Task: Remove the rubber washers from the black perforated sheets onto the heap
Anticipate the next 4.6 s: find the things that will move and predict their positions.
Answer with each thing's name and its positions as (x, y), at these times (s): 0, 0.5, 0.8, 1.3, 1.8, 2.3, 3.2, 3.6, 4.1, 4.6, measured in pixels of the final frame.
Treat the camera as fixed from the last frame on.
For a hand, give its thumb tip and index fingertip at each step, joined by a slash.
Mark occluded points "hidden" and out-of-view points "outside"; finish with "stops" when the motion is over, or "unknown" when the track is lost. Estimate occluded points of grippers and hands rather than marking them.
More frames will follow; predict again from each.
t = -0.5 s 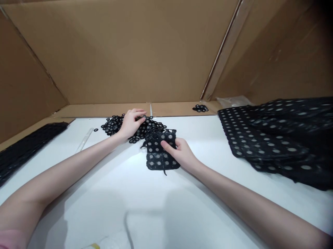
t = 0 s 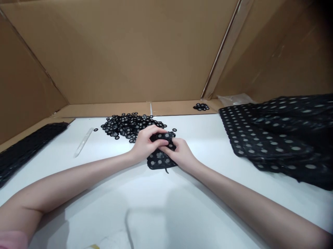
left hand: (167, 141)/(169, 136) (165, 138)/(166, 141) (165, 140)/(168, 138) (165, 139)/(167, 138) (166, 142)/(165, 139) (167, 142)/(161, 142) (170, 141)/(163, 145) (170, 142)/(171, 140) (169, 140)/(164, 146) (169, 138)/(160, 144)
right hand: (160, 145)/(164, 149) (159, 145)/(169, 152) (160, 145)/(166, 151) (159, 144)/(167, 151) (160, 145)/(161, 148) (160, 145)/(161, 147) (161, 147)/(161, 150) (163, 147)/(162, 151) (162, 148)/(162, 153) (161, 148)/(160, 155)

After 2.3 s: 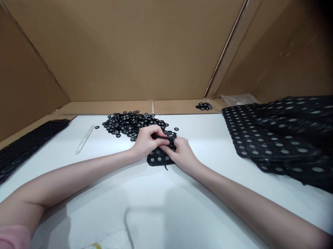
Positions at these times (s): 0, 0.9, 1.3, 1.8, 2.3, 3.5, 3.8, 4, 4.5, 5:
left hand: (169, 141)/(163, 141) (172, 140)/(164, 143) (172, 141)/(173, 139) (171, 139)/(166, 145) (171, 137)/(162, 143) unknown
right hand: (162, 144)/(163, 146) (163, 146)/(162, 149) (164, 146)/(164, 150) (163, 147)/(164, 152) (163, 147)/(161, 154) (164, 146)/(173, 155) (165, 146)/(172, 155) (166, 146)/(174, 155) (164, 146)/(176, 154) (163, 145)/(170, 153)

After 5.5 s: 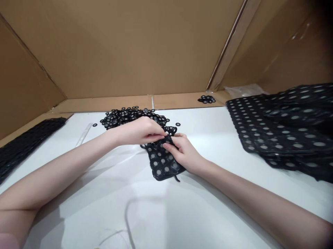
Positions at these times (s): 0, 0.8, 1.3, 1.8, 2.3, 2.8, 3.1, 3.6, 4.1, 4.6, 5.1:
black perforated rubber sheet: (163, 157) (163, 157) (164, 155) (164, 155) (162, 154) (167, 143) (169, 141) (168, 142) (166, 144) stops
left hand: (163, 138)/(162, 143) (158, 139)/(158, 143) (163, 135)/(164, 132) (164, 132)/(165, 138) (152, 115)/(152, 118) (144, 110)/(150, 104) (167, 136)/(171, 125) (167, 138)/(168, 132) (164, 138)/(162, 138) (164, 131)/(161, 135) (161, 130)/(162, 134)
right hand: (163, 144)/(175, 151) (163, 144)/(174, 151) (164, 142)/(173, 149) (164, 142)/(175, 150) (164, 144)/(173, 151) (171, 130)/(171, 135) (174, 128)/(171, 131) (168, 131)/(171, 135) (163, 141)/(168, 139) (163, 141)/(168, 142) (164, 140)/(167, 138)

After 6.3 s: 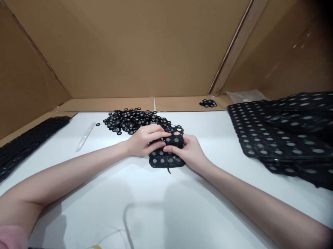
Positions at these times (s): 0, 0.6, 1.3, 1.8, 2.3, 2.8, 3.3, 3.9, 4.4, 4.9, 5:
black perforated rubber sheet: (166, 151) (165, 153) (166, 151) (165, 149) (165, 147) (170, 152) (166, 153) (166, 153) (165, 150) (170, 141) (169, 141)
left hand: (163, 144)/(172, 138) (166, 142)/(168, 140) (165, 136)/(168, 138) (184, 99)/(183, 100) unknown
right hand: (163, 147)/(170, 147) (161, 145)/(171, 150) (164, 144)/(168, 146) (165, 142)/(165, 139) (165, 141)/(164, 139) (168, 140)/(170, 144) (166, 141)/(174, 147) (165, 142)/(175, 148) (167, 140)/(165, 139) (174, 131)/(174, 131) (174, 132)/(174, 132)

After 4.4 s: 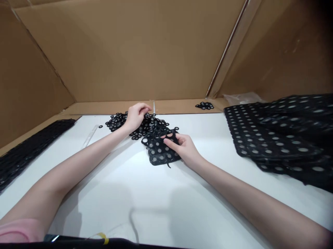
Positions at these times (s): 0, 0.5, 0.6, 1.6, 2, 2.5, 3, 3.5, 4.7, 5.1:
black perforated rubber sheet: (162, 149) (166, 142) (166, 141) (167, 142) (166, 142) (166, 143) (164, 142) (163, 141) stops
left hand: (147, 108)/(150, 110) (164, 144)/(168, 131) (164, 142)/(167, 132) (160, 138)/(162, 135) (158, 138)/(161, 139) (160, 138)/(161, 139) (161, 140)/(161, 139) (162, 139)/(163, 133) (142, 113)/(142, 113) (140, 113)/(141, 114)
right hand: (164, 140)/(162, 140) (170, 132)/(171, 132) (170, 133)/(171, 133) (164, 139)/(170, 136) (164, 140)/(168, 137) (164, 140)/(168, 137) (162, 145)/(168, 137) (162, 146)/(170, 138) (162, 144)/(167, 137) (162, 144)/(166, 137)

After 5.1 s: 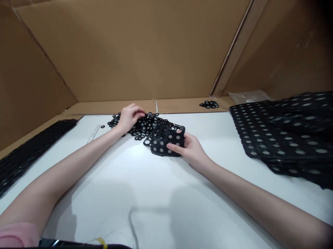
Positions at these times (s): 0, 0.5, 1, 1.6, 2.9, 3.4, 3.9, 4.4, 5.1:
black perforated rubber sheet: (167, 140) (167, 140) (167, 140) (167, 140) (169, 147) (168, 147) (168, 144) (167, 145) (169, 140)
left hand: (143, 112)/(144, 114) (142, 112)/(143, 115) (143, 116)/(144, 115) (148, 115)/(149, 115) (171, 140)/(169, 145) (171, 134)/(173, 138) (170, 135)/(174, 138) (170, 136)/(175, 136) (174, 144)/(166, 139)
right hand: (167, 145)/(171, 138) (167, 145)/(171, 138) (167, 145)/(171, 138) (167, 145)/(170, 137) (168, 147)/(172, 149) (168, 147)/(171, 149) (166, 146)/(171, 147) (166, 144)/(170, 143) (170, 142)/(169, 143)

